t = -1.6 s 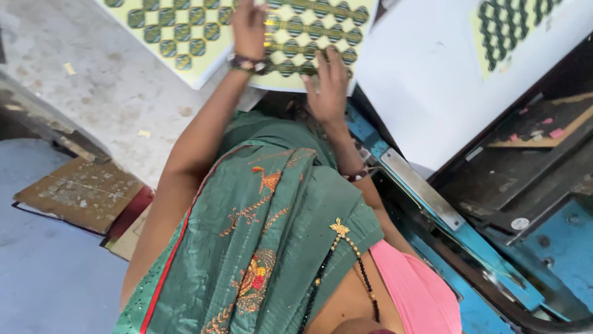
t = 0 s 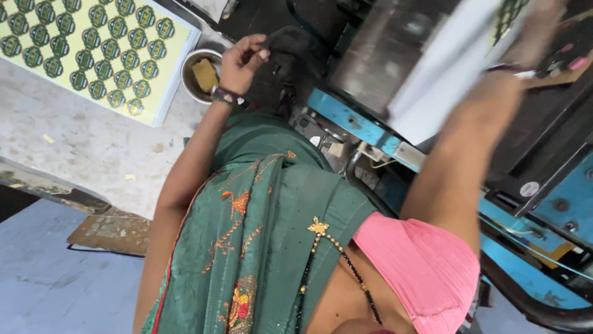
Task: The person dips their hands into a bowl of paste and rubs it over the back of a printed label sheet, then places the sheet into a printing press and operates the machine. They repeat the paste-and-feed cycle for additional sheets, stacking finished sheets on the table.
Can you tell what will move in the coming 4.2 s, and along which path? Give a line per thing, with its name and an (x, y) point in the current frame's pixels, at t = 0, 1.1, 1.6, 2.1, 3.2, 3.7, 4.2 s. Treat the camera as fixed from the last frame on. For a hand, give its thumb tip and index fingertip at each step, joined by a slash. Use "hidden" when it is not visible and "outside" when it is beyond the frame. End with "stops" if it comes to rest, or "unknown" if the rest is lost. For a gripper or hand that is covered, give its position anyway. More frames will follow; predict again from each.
printed label sheet: (508, 19) (156, 60) (136, 70) (121, 71) hidden hidden hidden
printed label sheet: hidden hidden hidden hidden hidden (125, 59) (93, 54)
left hand: (263, 54)/(263, 37) (95, 63)/(59, 61) (78, 59)/(32, 63) (202, 29)/(203, 26) unknown
right hand: outside (269, 82)/(270, 55) (467, 7)/(478, 3) outside (252, 88)/(253, 62) outside outside

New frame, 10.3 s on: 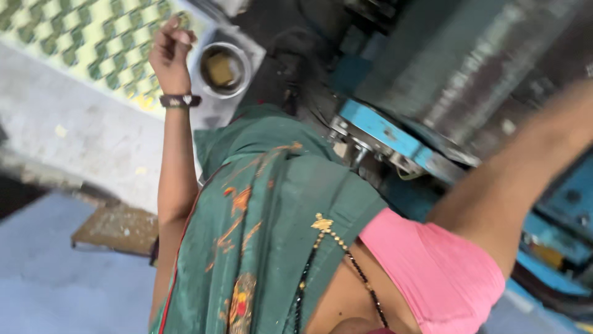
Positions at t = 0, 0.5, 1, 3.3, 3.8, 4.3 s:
printed label sheet: hidden (376, 30) (154, 82) hidden hidden hidden
printed label sheet: hidden hidden (449, 20) hidden hidden (89, 27)
left hand: (185, 39)/(175, 24) (284, 19)/(276, 3) (73, 81)/(54, 75) unknown

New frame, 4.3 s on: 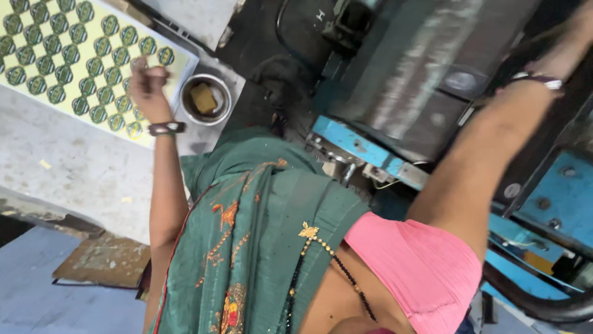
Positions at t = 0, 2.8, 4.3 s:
printed label sheet: hidden (103, 87) (25, 97)
printed label sheet: hidden (429, 27) (479, 33)
left hand: (157, 71)/(145, 58) (27, 60)/outside (205, 94)/(196, 74)
right hand: (546, 13)/(554, 4) (178, 124)/(184, 119) (501, 16)/(517, 5)

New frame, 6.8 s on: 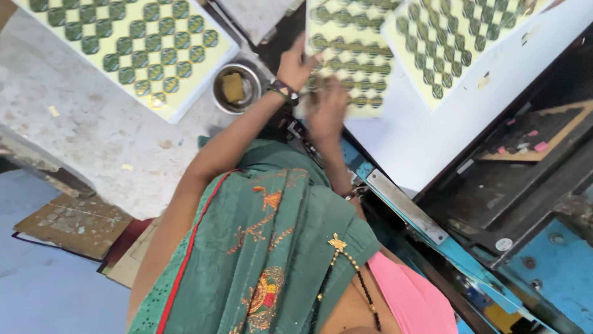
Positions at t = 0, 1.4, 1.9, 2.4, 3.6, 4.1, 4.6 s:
printed label sheet: (350, 51) (149, 62) (149, 62) (149, 62) hidden hidden hidden
printed label sheet: (454, 37) hidden (486, 92) (275, 68) (161, 58) (157, 63) hidden
printed label sheet: hidden hidden hidden (476, 63) hidden (465, 39) (221, 58)
left hand: (313, 54)/(306, 31) (146, 37)/(124, 24) (301, 70)/(303, 56) (227, 32)/(222, 31) (108, 46)/(73, 39) (295, 58)/(291, 38) (149, 46)/(132, 40)

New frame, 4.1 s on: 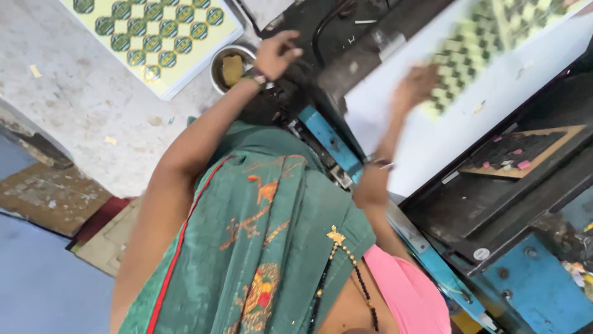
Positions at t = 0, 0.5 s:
printed label sheet: (463, 54) (221, 40)
left hand: (296, 50)/(295, 29) (146, 16)/(128, 8)
right hand: (410, 68)/(432, 62) (292, 94)/(306, 71)

